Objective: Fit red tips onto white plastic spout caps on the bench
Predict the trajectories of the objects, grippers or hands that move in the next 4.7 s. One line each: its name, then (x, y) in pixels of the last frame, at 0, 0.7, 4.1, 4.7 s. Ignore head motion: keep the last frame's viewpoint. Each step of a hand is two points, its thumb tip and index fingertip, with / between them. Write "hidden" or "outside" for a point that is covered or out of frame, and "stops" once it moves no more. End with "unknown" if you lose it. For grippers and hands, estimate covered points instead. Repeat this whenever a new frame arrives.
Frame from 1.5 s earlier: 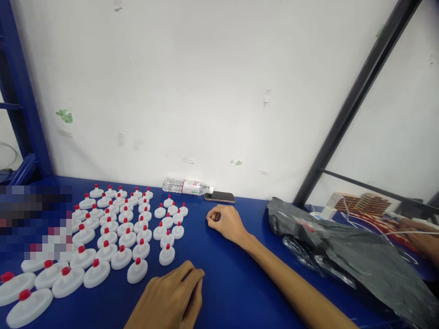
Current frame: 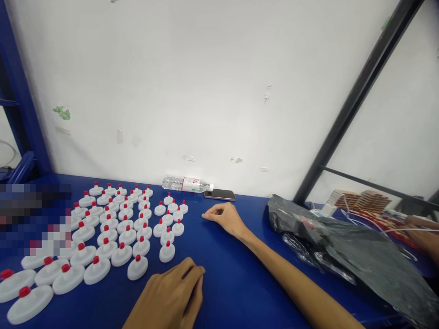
right hand: (204, 215)/(205, 217) (209, 218)/(209, 218) (203, 207)/(200, 201) (202, 212)/(201, 211)

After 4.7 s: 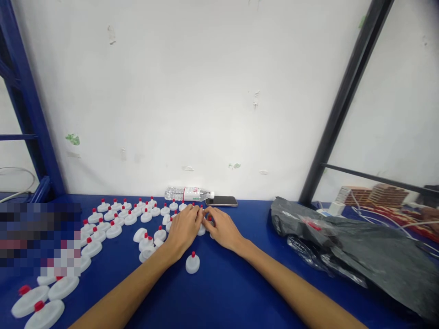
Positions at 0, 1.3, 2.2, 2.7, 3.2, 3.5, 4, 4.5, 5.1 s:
white spout cap: hidden (205, 243) (205, 243) (205, 243) (205, 226) (212, 217) (214, 225) stops
left hand: (204, 216)/(199, 216) (207, 215)/(200, 219) (207, 207)/(201, 220) (187, 193)/(197, 209) (188, 193)/(197, 209) (189, 192)/(196, 207) (193, 198)/(201, 210) (186, 195)/(193, 202) (192, 198)/(200, 208)
right hand: (203, 220)/(202, 219) (209, 209)/(213, 219) (215, 210)/(217, 219) (209, 212)/(209, 216) (206, 218)/(204, 223) (212, 212)/(212, 215) (215, 211)/(213, 215) (193, 225)/(194, 216) (209, 212)/(208, 213)

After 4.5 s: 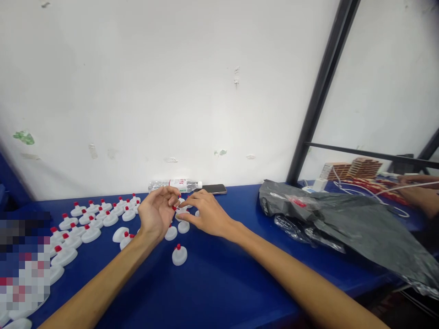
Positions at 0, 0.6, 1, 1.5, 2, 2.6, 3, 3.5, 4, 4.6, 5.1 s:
white spout cap: (206, 222) (206, 222) (206, 222) (206, 222) (206, 222) (206, 222) (207, 223) (216, 213) (219, 213) (222, 213) (222, 213)
white spout cap: (171, 233) (171, 233) (170, 234) (193, 213) (208, 199) stops
left hand: (165, 188)/(173, 195) (173, 191)/(182, 200) (166, 181)/(175, 194) (179, 189)/(186, 201) (188, 195)/(188, 215) (195, 202)/(199, 205) (201, 213)/(203, 212) (203, 217)/(205, 216) (171, 188)/(183, 196) (184, 191)/(184, 191) (195, 200)/(193, 196)
right hand: (177, 219)/(178, 210) (195, 203)/(195, 204) (171, 230)/(170, 223) (183, 204)/(183, 203) (210, 210)/(211, 209) (209, 209)/(209, 210) (204, 222)/(208, 220) (216, 212)/(217, 212) (172, 248)/(176, 239) (218, 203)/(218, 203) (214, 195)/(217, 200)

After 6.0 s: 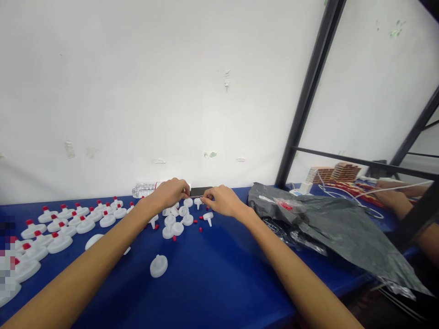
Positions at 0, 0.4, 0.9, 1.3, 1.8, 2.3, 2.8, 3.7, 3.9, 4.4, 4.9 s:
white spout cap: (198, 202) (198, 200) (206, 197) (212, 203) (211, 204) hidden hidden hidden hidden hidden hidden
white spout cap: hidden hidden hidden (155, 204) (159, 204) (177, 194) (196, 214) stops
left hand: (190, 198)/(187, 194) (197, 193)/(193, 192) (198, 203)/(196, 201) (174, 190)/(171, 186) (162, 200)/(158, 199) (184, 187)/(181, 188) (198, 195)/(196, 195) (155, 211)/(150, 210) (154, 210)/(147, 213) (158, 201)/(154, 204) (134, 223)/(137, 225)
right hand: (203, 199)/(204, 204) (195, 204)/(198, 201) (205, 198)/(207, 197) (209, 192)/(212, 198) (209, 192)/(210, 198) (199, 189)/(200, 183) (203, 193)/(204, 192) (200, 194)/(201, 200) (198, 196)/(199, 203) stops

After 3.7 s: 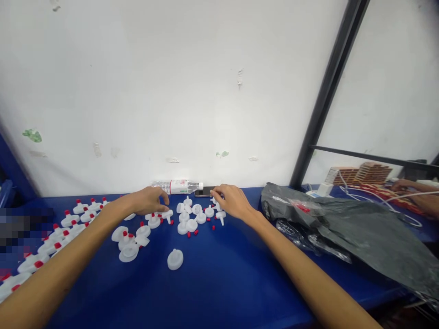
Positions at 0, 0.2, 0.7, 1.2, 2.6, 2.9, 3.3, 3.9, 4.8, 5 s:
white spout cap: (154, 221) (154, 221) (154, 221) (154, 221) (162, 222) stops
white spout cap: (143, 231) (143, 231) (143, 231) (143, 231) (143, 231) (143, 231) (143, 231) (143, 231) (150, 238) (153, 237)
left hand: (170, 207)/(166, 205) (170, 206)/(163, 208) (174, 197)/(170, 200) (152, 217)/(154, 219) (162, 221)/(157, 222) (164, 221)/(160, 222) (160, 221)/(162, 223) (165, 222)/(166, 224) (148, 235)/(149, 234) (154, 234)/(152, 238)
right hand: (213, 192)/(213, 198) (211, 194)/(212, 201) (211, 195)/(212, 203) (211, 197)/(212, 204) (209, 200)/(210, 207) stops

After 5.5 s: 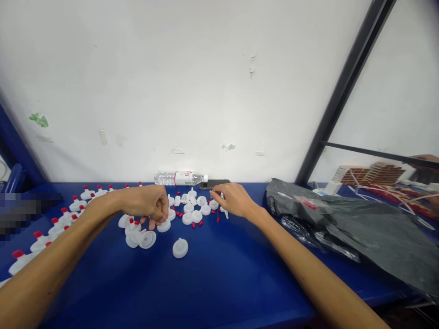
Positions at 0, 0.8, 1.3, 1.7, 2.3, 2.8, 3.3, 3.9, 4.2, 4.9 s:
white spout cap: (180, 248) (180, 248) (180, 248) (180, 248) (182, 240) (185, 234) (188, 231) stops
white spout cap: (163, 225) (166, 228) (168, 232) (168, 232) (168, 232) (173, 223) stops
white spout cap: (132, 229) (132, 229) (132, 229) (132, 228) (131, 227) (139, 222) (205, 184) (207, 191) stops
small red tip: hidden (149, 239) (149, 239) (143, 248) (131, 267) stops
small red tip: hidden (131, 221) (131, 221) (131, 221) (132, 221) (137, 212) (201, 180) (200, 191) (201, 192) hidden
left hand: (163, 223)/(161, 225) (172, 222)/(166, 229) (174, 203)/(172, 209) unknown
right hand: (213, 193)/(214, 200) (212, 193)/(214, 201) (212, 193)/(215, 200) (199, 198)/(202, 205) (164, 253)/(166, 243) (177, 220)/(175, 218) (196, 189)/(198, 181) (204, 194)/(204, 192) stops

